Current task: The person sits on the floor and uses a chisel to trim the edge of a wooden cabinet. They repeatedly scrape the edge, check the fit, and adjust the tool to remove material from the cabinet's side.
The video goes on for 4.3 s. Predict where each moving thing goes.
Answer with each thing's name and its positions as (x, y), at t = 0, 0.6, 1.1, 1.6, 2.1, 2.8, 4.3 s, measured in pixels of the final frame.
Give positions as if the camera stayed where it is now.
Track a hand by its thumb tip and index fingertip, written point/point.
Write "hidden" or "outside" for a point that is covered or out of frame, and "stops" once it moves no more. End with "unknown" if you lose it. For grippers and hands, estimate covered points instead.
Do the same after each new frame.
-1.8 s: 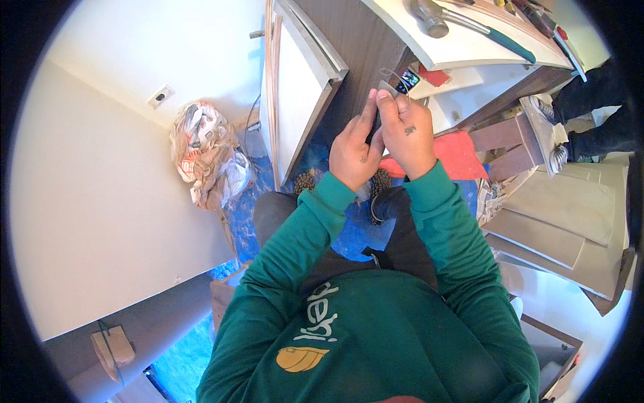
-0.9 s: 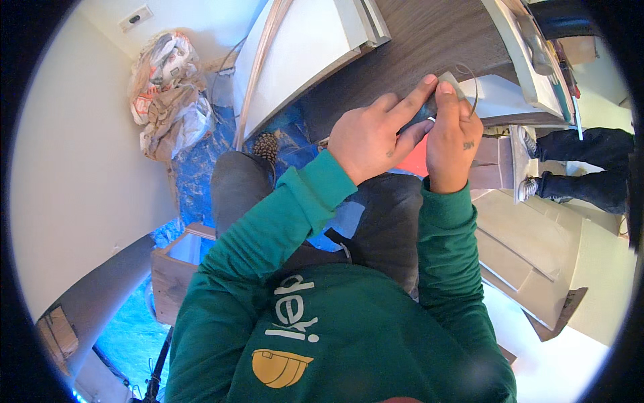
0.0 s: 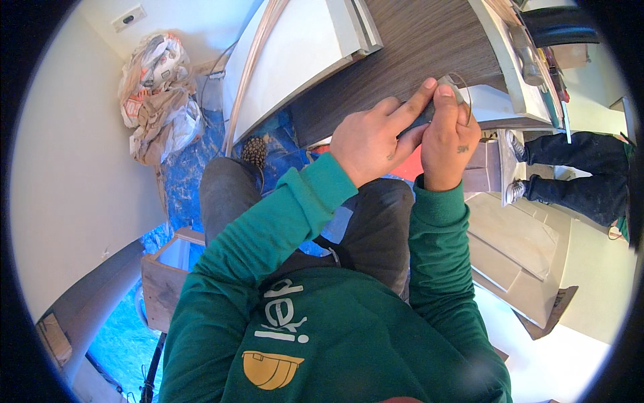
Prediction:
wide steel chisel with wooden handle: (427, 112) (425, 111) (422, 112) (426, 111) (423, 112) (417, 114) (379, 165)
left hand: (414, 136)/(427, 81) (423, 134)/(428, 77) (412, 134)/(421, 81) (417, 134)/(426, 78) (419, 134)/(428, 78) (414, 134)/(422, 81) (385, 181)/(374, 128)
right hand: (445, 88)/(433, 115) (443, 82)/(437, 115) (441, 84)/(430, 109) (447, 83)/(434, 108) (439, 83)/(432, 110) (438, 84)/(424, 107) (392, 139)/(382, 150)

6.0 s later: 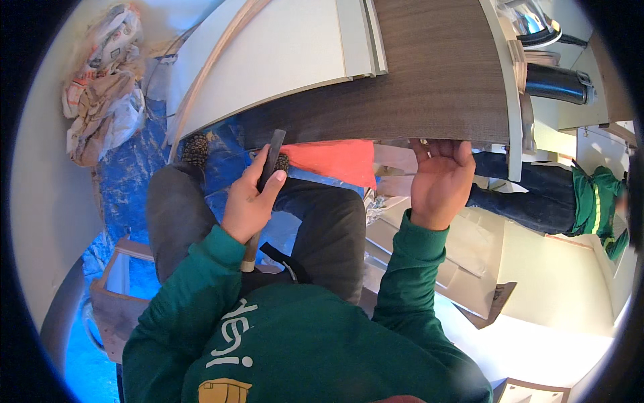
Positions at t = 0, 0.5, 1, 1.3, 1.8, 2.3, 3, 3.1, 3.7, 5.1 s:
wide steel chisel with wooden handle: (268, 173) (268, 165) (267, 164) (266, 164) (269, 166) (263, 160) (376, 163) (396, 154) (411, 141) (419, 140)
left hand: (281, 174)/(267, 151) (282, 169)/(270, 145) (280, 168)/(268, 140) (281, 166)/(268, 143) (282, 169)/(270, 145) (279, 164)/(266, 142) (365, 184)/(379, 135) (382, 176)/(408, 125) (400, 161)/(430, 111) (402, 161)/(433, 111)
right hand: (466, 145)/(454, 122) (472, 146)/(459, 118) (470, 141)/(453, 118) (472, 145)/(455, 118) (473, 145)/(457, 118) (470, 138)/(450, 115) (379, 192)/(364, 175) (410, 171)/(390, 166) (440, 131)/(420, 153) (447, 132)/(426, 160)

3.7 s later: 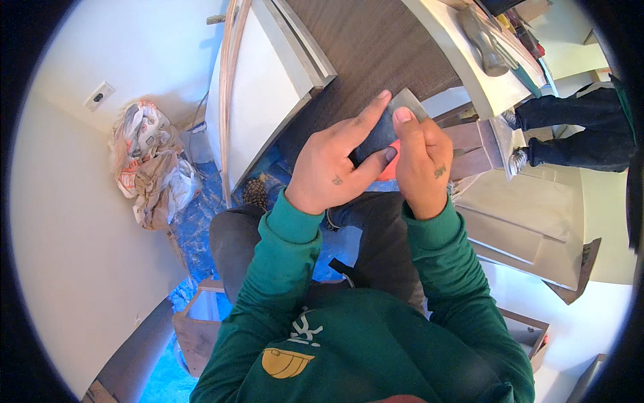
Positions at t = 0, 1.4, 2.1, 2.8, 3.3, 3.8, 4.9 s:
wide steel chisel with wooden handle: (378, 134) (390, 129) (396, 127) (405, 125) (411, 121) (402, 127) (405, 121)
left hand: (382, 157)/(385, 95) (388, 156)/(389, 93) (395, 154)/(393, 87) (404, 154)/(399, 83) (412, 151)/(403, 80) (402, 155)/(395, 84) (405, 151)/(399, 80)
right hand: (400, 110)/(397, 141) (410, 106)/(407, 146) (417, 101)/(409, 140) (423, 97)/(417, 140) (429, 93)/(422, 136) (422, 106)/(416, 142) (427, 99)/(419, 138)

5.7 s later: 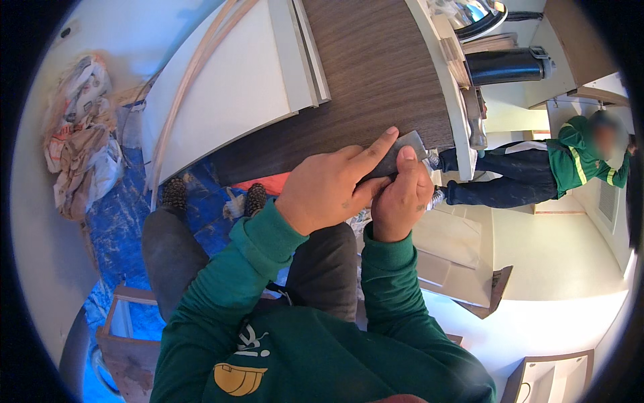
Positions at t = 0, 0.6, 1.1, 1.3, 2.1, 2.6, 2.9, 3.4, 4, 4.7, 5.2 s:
right hand: (413, 149)/(393, 177) (403, 151)/(387, 181) (405, 151)/(389, 179) (398, 155)/(380, 179) (402, 149)/(384, 177) (413, 146)/(393, 175) (401, 150)/(383, 178) (406, 151)/(387, 177) (409, 149)/(390, 177) (416, 147)/(395, 176) (418, 143)/(398, 171)

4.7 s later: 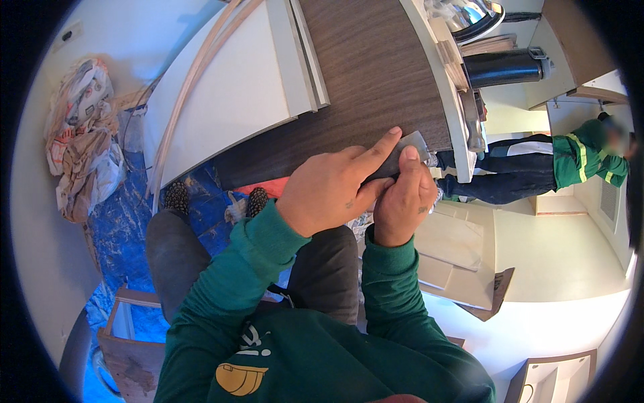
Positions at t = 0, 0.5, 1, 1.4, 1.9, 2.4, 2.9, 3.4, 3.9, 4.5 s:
left hand: (380, 188)/(395, 129) (384, 185)/(398, 126) (380, 185)/(391, 124) (373, 188)/(388, 134) (369, 182)/(395, 135) (363, 181)/(387, 134) (366, 183)/(393, 135) (367, 184)/(393, 137) (370, 184)/(394, 135) (373, 183)/(397, 133)

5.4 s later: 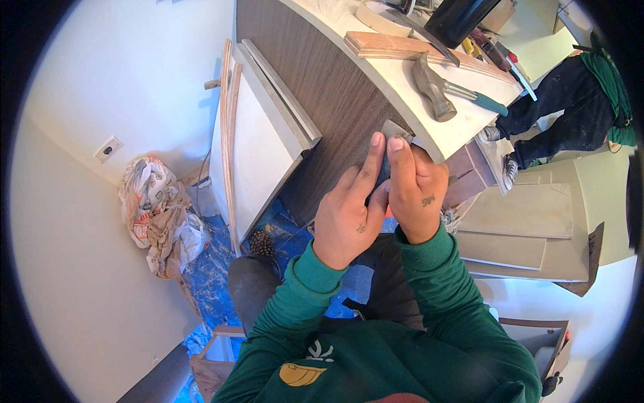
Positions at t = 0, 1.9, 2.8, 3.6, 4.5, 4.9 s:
wide steel chisel with wooden handle: (384, 165) (351, 234) (421, 258) (419, 251) stops
left hand: (383, 190)/(376, 133) (372, 237)/(347, 206) (388, 116)/(375, 110) (386, 157)/(382, 141) (366, 154)/(364, 151) (374, 141)/(368, 135)
right hand: (395, 142)/(392, 163) (368, 274)/(357, 259) (408, 277)/(409, 279) (408, 268)/(409, 276) stops

